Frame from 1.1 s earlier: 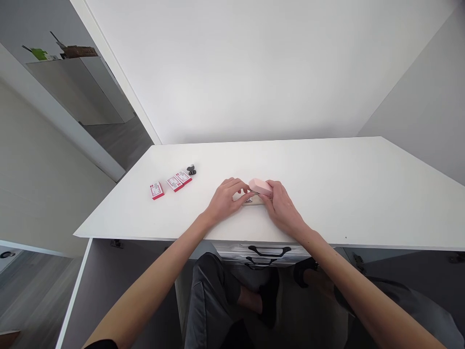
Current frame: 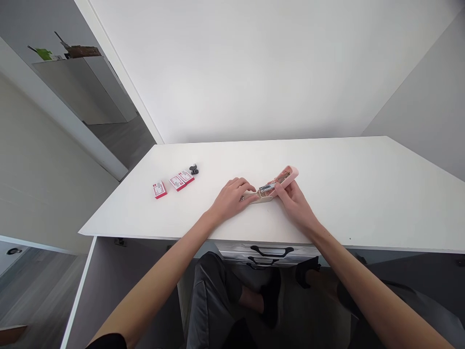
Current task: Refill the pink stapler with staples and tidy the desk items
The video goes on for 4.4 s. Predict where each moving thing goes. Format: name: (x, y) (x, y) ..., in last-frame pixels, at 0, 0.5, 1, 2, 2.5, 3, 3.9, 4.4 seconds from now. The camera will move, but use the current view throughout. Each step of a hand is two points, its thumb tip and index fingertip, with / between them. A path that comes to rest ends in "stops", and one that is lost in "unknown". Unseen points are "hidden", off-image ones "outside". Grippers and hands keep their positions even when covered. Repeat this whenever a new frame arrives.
red and white staple box: (159, 189) (159, 189) (159, 189) (153, 190) (201, 193) (162, 193) hidden hidden
left hand: (258, 197)/(255, 194) (250, 190)/(250, 191) (235, 180)/(238, 177) (159, 188)/(153, 180) (210, 201)/(198, 185) (177, 195)/(164, 177) (183, 187)/(169, 173) (188, 173)/(174, 164)
right hand: (276, 182)/(274, 182) (292, 184)/(298, 176) (297, 188)/(295, 183) (309, 186)/(305, 183) (298, 205)/(291, 201) (294, 208)/(291, 205) stops

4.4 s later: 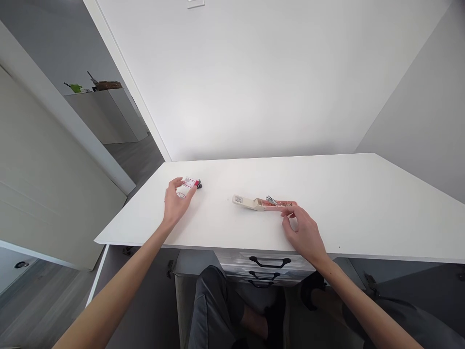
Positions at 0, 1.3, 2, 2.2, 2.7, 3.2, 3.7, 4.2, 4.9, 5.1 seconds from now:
red and white staple box: (187, 185) (241, 218) (232, 206) (231, 206) (232, 207) (233, 210) (236, 213) (231, 207) (231, 203) (234, 206)
left hand: (194, 186)/(183, 179) (239, 224)/(233, 211) (229, 209)/(227, 205) (227, 208)/(222, 200) (227, 209)/(222, 199) (229, 212)/(226, 200) (231, 215)/(228, 201) (226, 207)/(220, 196) (224, 206)/(223, 200) (229, 211)/(227, 204)
right hand: (286, 218)/(283, 217) (245, 212)/(239, 216) (246, 212)/(241, 208) (244, 215)/(242, 208) (245, 213)/(242, 215) (244, 217)/(241, 221) (245, 219)/(242, 223) (249, 214)/(248, 219) (249, 208)/(246, 219) (254, 204)/(252, 221)

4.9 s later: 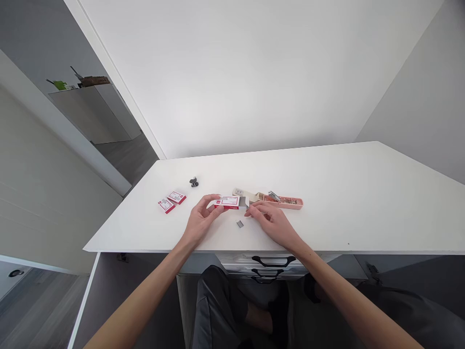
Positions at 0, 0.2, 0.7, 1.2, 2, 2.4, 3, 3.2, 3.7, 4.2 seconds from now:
red and white staple box: (230, 203) (234, 205) (240, 212) (230, 203) (184, 189) stops
small metal staple strip: (240, 224) (240, 224) (240, 224) (240, 224) (240, 224) (241, 224) (245, 216) (247, 212) (257, 208) (263, 204)
left hand: (222, 206)/(221, 199) (228, 212)/(225, 204) (234, 221)/(231, 213) (227, 214)/(224, 199) (204, 204)/(204, 194) (228, 205)/(241, 190) (229, 209)/(244, 198) stops
right hand: (250, 207)/(247, 219) (255, 202)/(254, 220) (251, 209)/(256, 226) (253, 206)/(257, 227) (246, 215)/(251, 224) (241, 229)/(238, 220) (244, 218)/(247, 215) (247, 214)/(249, 210) (258, 203)/(255, 205) (263, 197)/(258, 202)

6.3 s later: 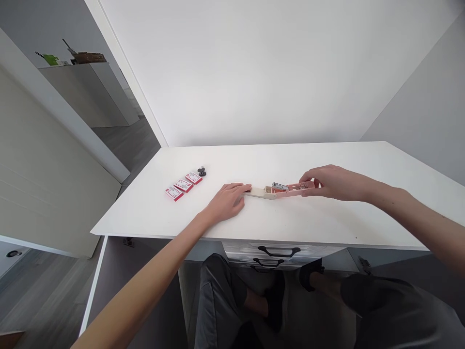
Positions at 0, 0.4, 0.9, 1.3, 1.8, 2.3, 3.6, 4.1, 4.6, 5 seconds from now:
pink stapler: (276, 191) (269, 189) (263, 188) (260, 189) (260, 189) (274, 191) stops
red and white staple box: (174, 193) (174, 193) (174, 193) (174, 193) (174, 193) (174, 193) (180, 180) (179, 176) (191, 171) (222, 185)
red and white staple box: (184, 185) (184, 185) (184, 185) (184, 185) (184, 185) (184, 185) (184, 184) (183, 181) (193, 175) (224, 191)
red and white staple box: (194, 177) (194, 177) (194, 177) (194, 177) (194, 177) (194, 177) (194, 177) (194, 177) (195, 178) (227, 195)
left hand: (243, 198)/(253, 188) (243, 199)/(252, 185) (243, 200)/(251, 185) (243, 199)/(250, 187) (231, 191)/(236, 181) (225, 190)/(226, 179) (195, 180)/(177, 170) (192, 183)/(174, 169) (203, 179)/(185, 165) (231, 198)/(220, 175)
right hand: (299, 191)/(305, 190) (273, 177)/(277, 175) (257, 178)/(257, 177) (250, 183)/(251, 184) (263, 194)/(263, 188) (301, 195)/(296, 193) (315, 195)/(309, 195) stops

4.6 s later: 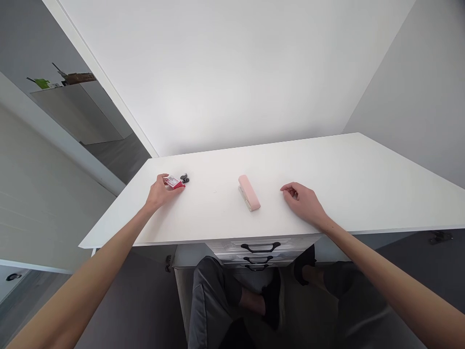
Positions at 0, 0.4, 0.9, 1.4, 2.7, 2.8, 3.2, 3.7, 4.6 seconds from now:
red and white staple box: (173, 181) (200, 192) (236, 197) stops
red and white staple box: (175, 185) (203, 198) (237, 205) stops
red and white staple box: (178, 188) (205, 201) (240, 208) stops
left hand: (185, 188)/(169, 177) (208, 205)/(199, 183) (244, 212)/(239, 184) (230, 196)/(226, 185) (237, 205)/(232, 181) (237, 208)/(230, 181) (236, 210)/(229, 183) stops
right hand: (286, 193)/(282, 193) (287, 193)/(282, 194) (271, 202)/(268, 203) (260, 207)/(257, 206) stops

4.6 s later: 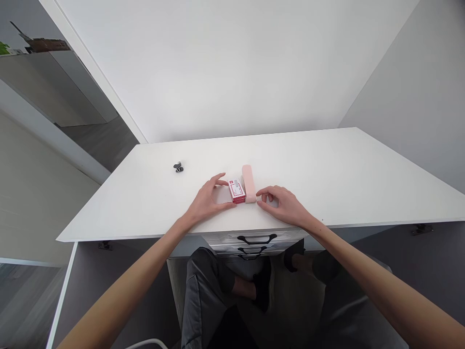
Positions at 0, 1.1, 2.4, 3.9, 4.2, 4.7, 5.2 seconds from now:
pink stapler: (249, 183) (249, 183) (249, 183) (272, 181) (292, 177) (326, 173) (338, 173)
red and white staple box: (236, 189) (237, 188) (237, 188) (261, 187) (281, 181) (314, 175) (325, 176)
red and white staple box: (238, 198) (238, 198) (238, 198) (261, 195) (281, 189) (313, 183) (323, 183)
red and white staple box: (239, 202) (238, 201) (238, 201) (261, 199) (282, 194) (313, 188) (323, 188)
black binder clips: (178, 167) (178, 168) (236, 176) (249, 176) (268, 172) (302, 166) (314, 165)
left hand: (236, 205)/(227, 174) (173, 183)/(173, 161) (214, 184)/(220, 164) (172, 185)/(175, 173) stops
right hand: (260, 202)/(257, 198) (261, 200)/(257, 198) (262, 199)/(257, 197) (221, 184)/(234, 172) (242, 179)/(250, 169) (272, 170)/(282, 163) (281, 169)/(291, 162)

